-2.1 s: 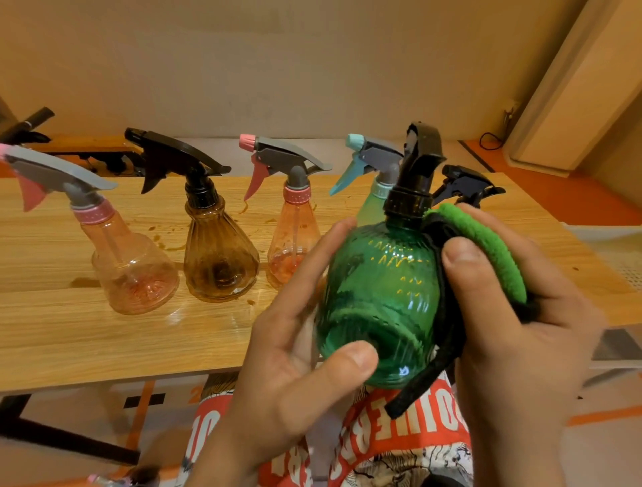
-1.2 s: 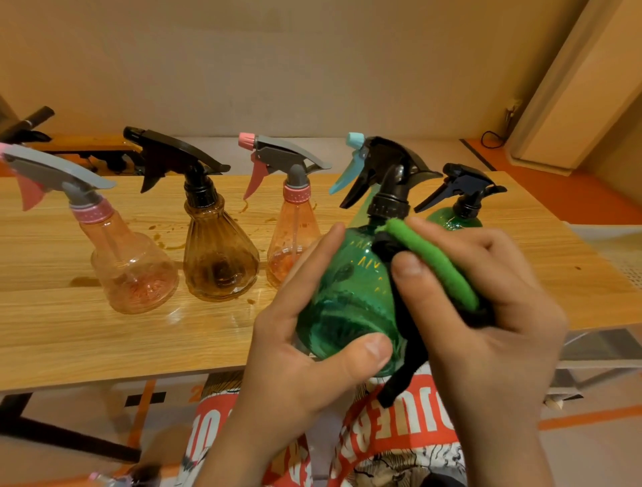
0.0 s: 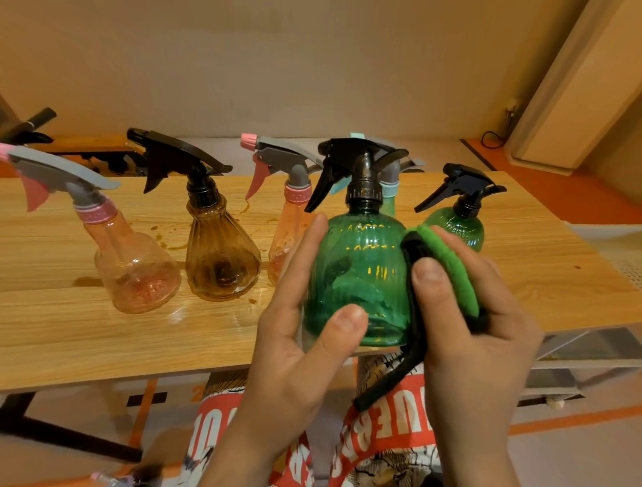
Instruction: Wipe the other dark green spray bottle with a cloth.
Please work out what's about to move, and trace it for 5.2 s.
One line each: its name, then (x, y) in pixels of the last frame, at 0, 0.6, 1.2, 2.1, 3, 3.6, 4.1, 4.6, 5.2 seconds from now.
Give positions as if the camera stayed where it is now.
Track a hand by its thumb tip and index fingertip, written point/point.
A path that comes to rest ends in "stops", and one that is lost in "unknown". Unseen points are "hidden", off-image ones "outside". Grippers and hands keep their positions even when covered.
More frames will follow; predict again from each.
dark green spray bottle: (361, 266) (378, 270) (371, 262) (369, 268) (362, 252) (359, 250) (372, 254) (364, 250) (381, 258)
green and black cloth: (438, 276) (458, 275) (446, 282) (455, 282) (429, 298) (434, 290) (450, 285) (424, 307) (460, 295)
left hand: (363, 311)/(336, 217) (361, 323)/(343, 224) (391, 307)/(348, 211) (407, 344)/(334, 209) (370, 302)/(318, 212) (374, 306)/(324, 209) (366, 311)/(338, 223) (376, 312)/(353, 226) (367, 312)/(333, 217)
right hand: (426, 270)/(433, 230) (459, 261)/(465, 226) (435, 276)/(447, 235) (449, 276)/(457, 242) (414, 289)/(428, 247) (419, 283)/(431, 243) (449, 272)/(446, 242) (409, 295)/(426, 249) (467, 289)/(460, 251)

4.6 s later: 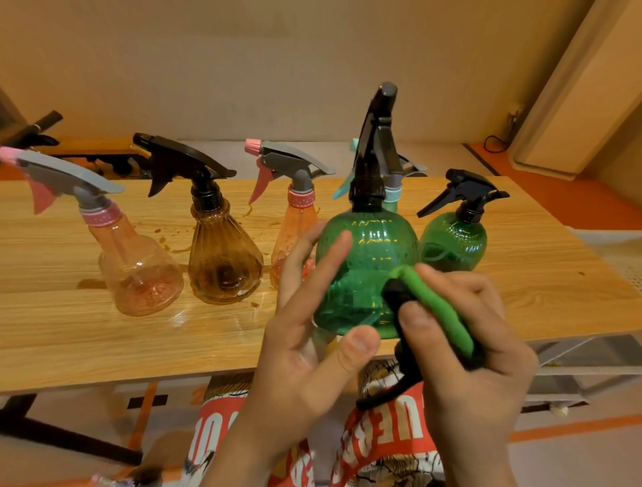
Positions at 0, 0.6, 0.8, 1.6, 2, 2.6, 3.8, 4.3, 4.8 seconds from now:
dark green spray bottle: (367, 256) (384, 264) (384, 265) (371, 260) (357, 257) (360, 259) (362, 255) (370, 256) (409, 270)
green and black cloth: (426, 313) (463, 302) (464, 302) (448, 292) (420, 315) (423, 314) (423, 322) (442, 309) (493, 342)
left hand: (378, 318)/(355, 232) (370, 318)/(336, 223) (380, 330)/(337, 224) (350, 318)/(335, 227) (358, 332)/(314, 216) (365, 323)/(328, 221) (383, 318)/(325, 211) (373, 311)/(333, 214) (395, 321)/(364, 212)
right hand: (412, 301)/(428, 256) (470, 296)/(463, 258) (465, 299)/(460, 261) (444, 285)/(456, 249) (411, 303)/(420, 258) (409, 303)/(420, 259) (408, 309)/(416, 263) (428, 301)/(438, 258) (478, 330)/(492, 274)

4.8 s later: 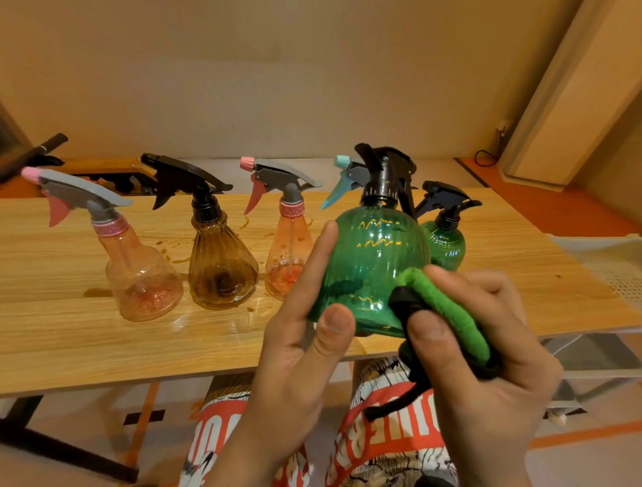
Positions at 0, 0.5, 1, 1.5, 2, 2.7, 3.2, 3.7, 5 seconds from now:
dark green spray bottle: (373, 261) (400, 276) (408, 294) (422, 304) (396, 307) (346, 313) (352, 319) (334, 315) (315, 303)
green and black cloth: (439, 317) (482, 290) (499, 304) (505, 292) (490, 308) (438, 300) (408, 283) (389, 282) (382, 310)
left hand: (360, 301)/(338, 216) (368, 317)/(372, 229) (424, 348)/(372, 211) (447, 402)/(368, 228) (447, 419)/(359, 213) (397, 396)/(349, 231) (397, 401)/(352, 234) (381, 386)/(343, 237) (362, 382)/(314, 226)
right hand: (428, 308)/(437, 262) (457, 281)/(468, 238) (463, 294)/(484, 245) (499, 272)/(486, 237) (495, 291)/(451, 252) (422, 299)/(404, 249) (392, 283)/(381, 237) (375, 290)/(358, 248) (359, 312)/(336, 272)

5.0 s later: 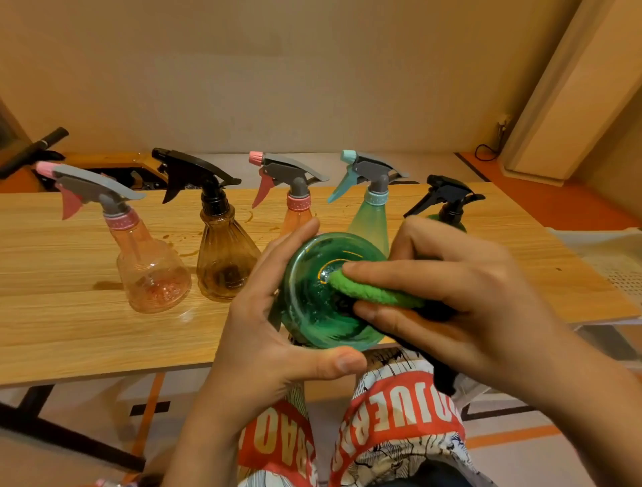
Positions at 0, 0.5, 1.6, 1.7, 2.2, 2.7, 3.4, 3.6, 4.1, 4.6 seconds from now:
dark green spray bottle: (329, 291) (344, 298) (334, 289) (324, 287) (335, 296) (350, 306) (368, 302) (374, 301) (376, 276) (419, 257)
green and black cloth: (391, 298) (403, 290) (396, 294) (393, 304) (396, 298) (421, 301) (424, 312) (429, 308) (447, 319) (456, 327)
left hand: (375, 365)/(326, 218) (380, 370)/(330, 221) (368, 353)/(330, 225) (357, 354)/(316, 223) (370, 356)/(332, 228) (397, 369)/(367, 242) (395, 353)/(376, 249) (400, 352)/(376, 247) (382, 315)/(349, 235) (343, 282)/(333, 283)
right hand: (370, 301)/(347, 263) (389, 293)/(365, 255) (375, 298)/(358, 264) (376, 307)/(353, 271) (376, 301)/(363, 266) (397, 314)/(384, 247) (370, 350)/(379, 239) (380, 342)/(375, 248) (430, 288)/(421, 231) (467, 292)/(467, 238)

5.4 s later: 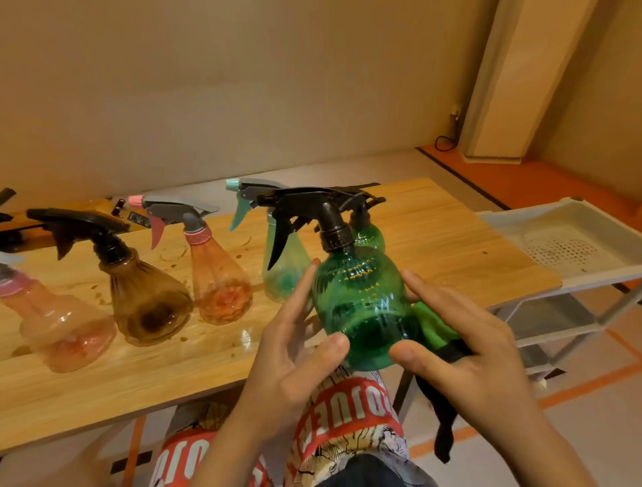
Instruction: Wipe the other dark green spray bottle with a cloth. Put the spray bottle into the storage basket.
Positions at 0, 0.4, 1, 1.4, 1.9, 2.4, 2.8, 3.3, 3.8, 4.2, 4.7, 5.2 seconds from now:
dark green spray bottle: (359, 296) (446, 276) (434, 251) (429, 244) (422, 246) stops
green and black cloth: (438, 341) (514, 316) (481, 289) (469, 284) (479, 288) (466, 261) stops
round pale pink spray bottle: (55, 323) (55, 323) (55, 323) (55, 323) (55, 323) (55, 323) (55, 323) (55, 323) (55, 323) (55, 323) (55, 325) (4, 313)
amber ribbed spray bottle: (143, 291) (143, 291) (143, 291) (143, 291) (143, 291) (143, 291) (143, 291) (143, 291) (143, 291) (143, 291) (133, 292) (91, 282)
left hand: (350, 335)/(318, 263) (460, 317)/(409, 239) (441, 277)/(406, 226) (434, 270)/(399, 223) (434, 277)/(398, 230) unknown
right hand: (397, 341)/(405, 261) (474, 322)/(483, 242) (447, 282)/(466, 226) (442, 273)/(457, 225) (461, 261)/(470, 234) (455, 262)/(453, 235) (453, 273)/(451, 258) (292, 278)/(284, 248) (105, 194)/(108, 173) outside (60, 218)/(84, 219) (22, 193)/(47, 199)

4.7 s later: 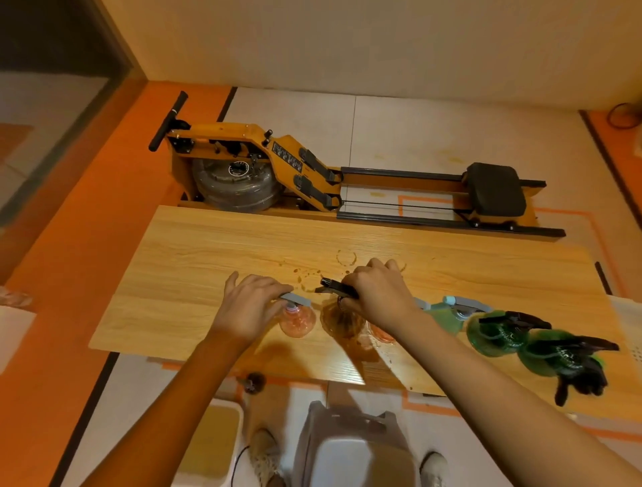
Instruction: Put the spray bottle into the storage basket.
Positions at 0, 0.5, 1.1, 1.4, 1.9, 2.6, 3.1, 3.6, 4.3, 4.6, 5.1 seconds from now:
round pale pink spray bottle: (296, 316) (284, 316) (431, 286) outside outside outside outside outside hidden hidden hidden
amber ribbed spray bottle: (342, 313) (331, 314) (507, 254) outside outside outside outside outside outside hidden hidden
left hand: (286, 299)/(291, 285) (272, 302)/(274, 289) (483, 270)/(474, 231) outside outside outside outside outside (517, 361)/(499, 337) (466, 344)/(470, 320) (469, 323)/(476, 308)
right hand: (340, 294)/(344, 287) (333, 286)/(335, 280) (602, 196)/(578, 179) outside outside outside outside outside (503, 282)/(486, 267) (427, 279)/(421, 270) (396, 299)/(391, 286)

